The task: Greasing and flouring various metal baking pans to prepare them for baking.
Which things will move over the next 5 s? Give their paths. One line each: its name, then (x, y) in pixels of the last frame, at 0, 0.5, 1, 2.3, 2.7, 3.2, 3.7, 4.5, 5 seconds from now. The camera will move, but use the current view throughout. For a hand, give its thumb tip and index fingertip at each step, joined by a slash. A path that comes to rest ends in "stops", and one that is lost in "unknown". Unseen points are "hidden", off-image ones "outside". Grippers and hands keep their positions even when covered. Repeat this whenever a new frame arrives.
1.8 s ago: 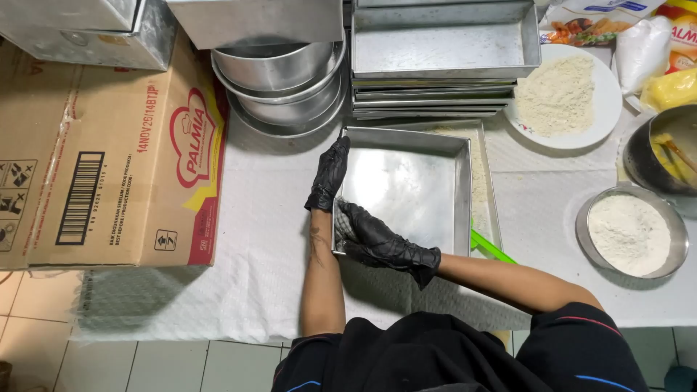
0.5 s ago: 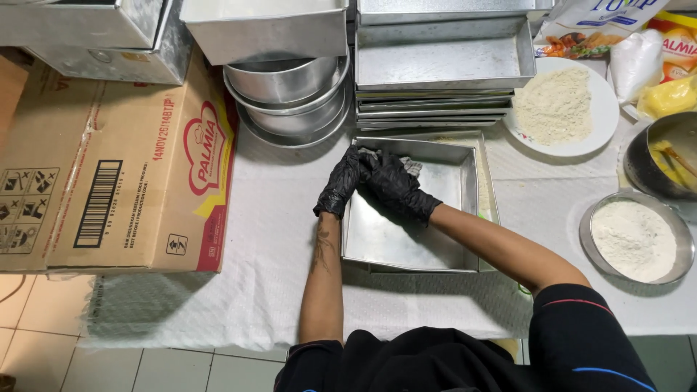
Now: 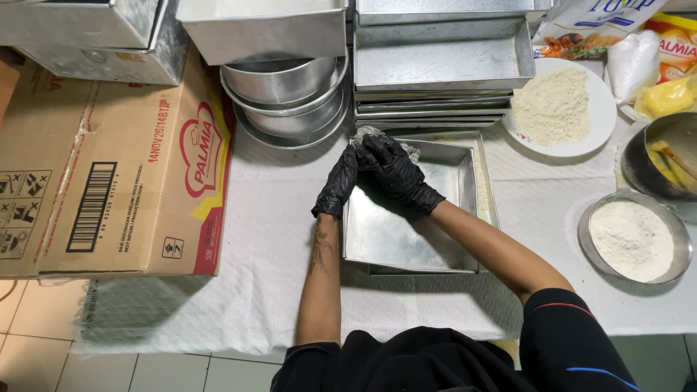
square metal baking pan with hanging ring: (412, 206) (412, 202) (411, 201) (398, 224) (396, 216) (398, 211) (410, 204) stops
grey checkered cloth: (383, 145) (424, 169) (396, 161) (378, 196) (358, 184) (364, 179) (386, 203) (398, 174) (398, 171)
left hand: (355, 159)/(352, 145) (358, 150)/(353, 146) (358, 154)/(352, 144) (356, 174)/(358, 162) (358, 174)/(361, 156) (338, 176)/(349, 164) (344, 169)/(347, 154) (334, 159)/(334, 148) (350, 163)/(352, 146)
right hand: (356, 160)/(356, 138) (403, 187)/(401, 169) (371, 170)/(378, 164) (347, 185)/(351, 184) (357, 169)/(363, 151) (356, 176)/(352, 153) (351, 216)/(352, 205) (343, 166)/(349, 159) (357, 162)/(364, 155)

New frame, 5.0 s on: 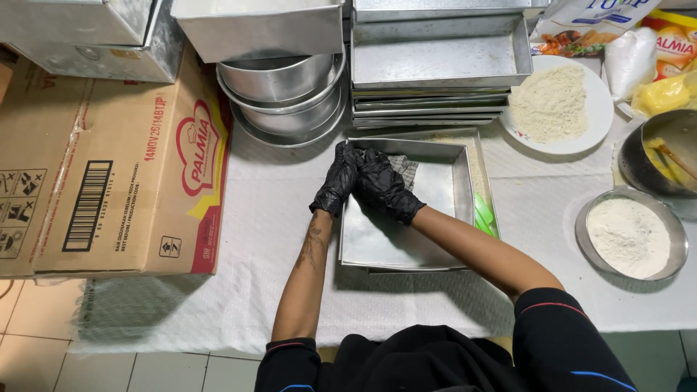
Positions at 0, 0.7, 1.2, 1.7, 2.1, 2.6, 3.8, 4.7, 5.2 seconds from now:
square metal baking pan with hanging ring: (406, 204) (412, 205) (404, 207) (406, 203) (406, 207) (404, 210) (382, 195) (388, 181) (378, 184)
grey checkered cloth: (396, 171) (427, 181) (394, 213) (397, 179) (402, 190) (390, 201) (388, 198) (379, 149) (389, 176)
left hand: (348, 162)/(351, 145) (329, 156)/(341, 148) (330, 164)/(335, 152) (345, 164)/(340, 150) (343, 168)/(341, 152) (338, 165)/(341, 153) (330, 142)/(318, 130) (341, 158)/(314, 139) (317, 145)/(292, 132)
right hand: (355, 162)/(362, 155) (399, 178)/(410, 165) (383, 220)/(377, 185) (352, 180)/(347, 157) (348, 192)/(348, 168) (357, 193)/(364, 169) (401, 177)/(406, 145) (375, 144)/(377, 126) (378, 199)/(375, 163)

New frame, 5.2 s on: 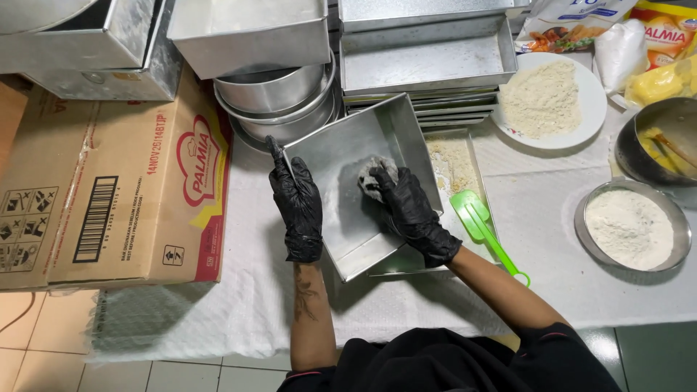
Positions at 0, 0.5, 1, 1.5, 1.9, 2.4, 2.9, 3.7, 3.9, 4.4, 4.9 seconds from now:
square metal baking pan with hanging ring: (363, 185) (363, 194) (364, 191) (370, 183) (370, 185) (376, 167) (375, 161) (364, 160) (363, 160) (363, 165) (422, 213)
grey checkered cloth: (376, 177) (379, 122) (380, 149) (390, 150) (397, 150) hidden hidden hidden hidden (425, 222) (548, 231)
left hand: (301, 150)/(277, 139) (314, 167)/(288, 161) (318, 170)/(293, 153) (335, 172)/(305, 151) (348, 176)/(325, 143) (357, 172)/(343, 148) (349, 160)/(339, 132) (333, 147)/(352, 115) (330, 146)/(355, 116) (336, 158)/(342, 134) (450, 244)/(463, 242)
right hand: (366, 201)/(361, 165) (373, 133)/(382, 121) (369, 151)/(376, 125) (391, 120)/(414, 99) (390, 161)/(402, 129) (401, 132)/(418, 121) (409, 132)/(417, 116) (366, 195)/(377, 157) (362, 194)/(366, 158) (482, 219)/(444, 191) (533, 178)/(499, 186)

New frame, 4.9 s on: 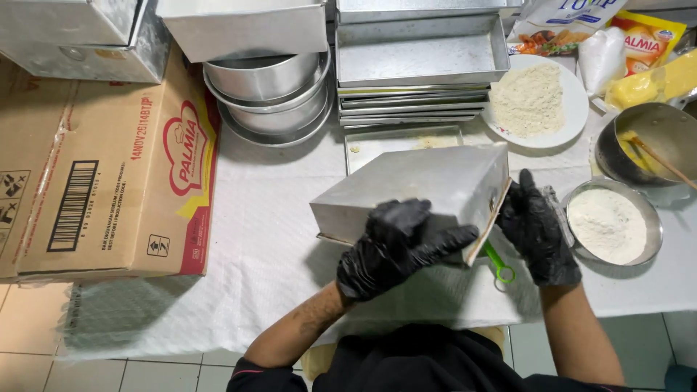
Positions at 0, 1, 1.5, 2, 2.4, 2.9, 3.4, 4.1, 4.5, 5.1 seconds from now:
square metal baking pan with hanging ring: (419, 198) (431, 205) (406, 183) (396, 186) (395, 200) (371, 201) (383, 179) (459, 5) (430, 15) (448, 0)
left hand: (446, 230)/(461, 225) (366, 216)/(369, 195) (326, 198)/(327, 174) (330, 196)/(307, 172) (356, 219)/(321, 182) (328, 216)/(294, 186) (309, 178)/(287, 155) (348, 38)/(345, 10) (341, 15)/(334, 3) (351, 1)/(341, 0)
right hand: (523, 169)/(490, 177) (491, 170)/(488, 154) (444, 271)/(447, 255) (382, 279)/(377, 257) (390, 187)/(392, 166) (419, 190)/(432, 183) (470, 198)/(464, 169) (556, 5)/(545, 3) (519, 19)/(524, 2) outside

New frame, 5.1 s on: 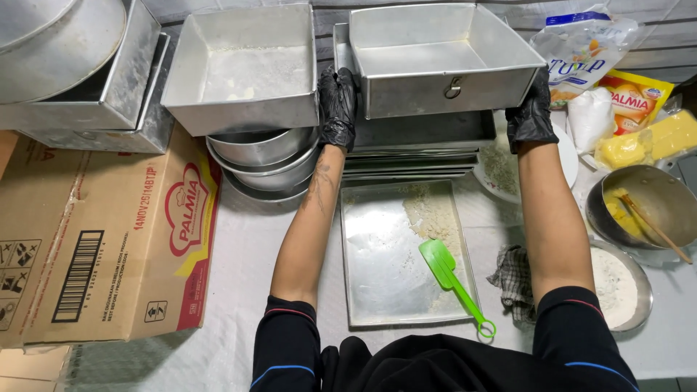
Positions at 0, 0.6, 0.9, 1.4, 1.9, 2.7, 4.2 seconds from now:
square metal baking pan with hanging ring: (438, 61) (445, 64) (437, 72) (394, 185) (365, 257) (371, 257) (371, 257)
long metal loaf pan: hidden hidden hidden (428, 60) (427, 59) (461, 47) (462, 41)
left hand: (342, 70)/(334, 67) (346, 76)/(332, 58) (352, 134)/(345, 110) (322, 246)/(307, 222) (304, 296)/(299, 261) (343, 83)/(327, 72) (340, 80)/(337, 81)
right hand: (527, 70)/(532, 53) (528, 73)/(541, 51) (520, 70)/(530, 50) (521, 58)/(500, 65) (523, 64)/(511, 67) (567, 64)/(555, 62) (562, 58)/(550, 58)

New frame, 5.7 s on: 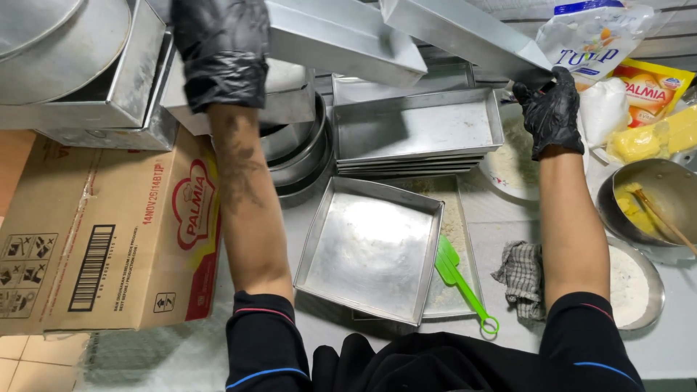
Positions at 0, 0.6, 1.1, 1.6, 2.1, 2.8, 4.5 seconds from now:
long metal loaf pan: (466, 35) (414, 64) (413, 77) (405, 62) (402, 62) (413, 71) (413, 71)
shorter metal loaf pan: (332, 38) (365, 22) (422, 48) (416, 51) (414, 52) (423, 59) hidden
left hand: (255, 30)/outside (220, 5)/(226, 17) (337, 40)/(354, 59) (357, 55)/(346, 66) (351, 71)/(333, 55) (356, 135)/(344, 114) (336, 89)/(346, 78)
right hand: (554, 67)/(544, 63) (504, 71)/(495, 65) (509, 49)/(494, 57) (492, 46)/(493, 67) (489, 54)/(493, 49) (495, 99)/(497, 103) (524, 70)/(518, 51)

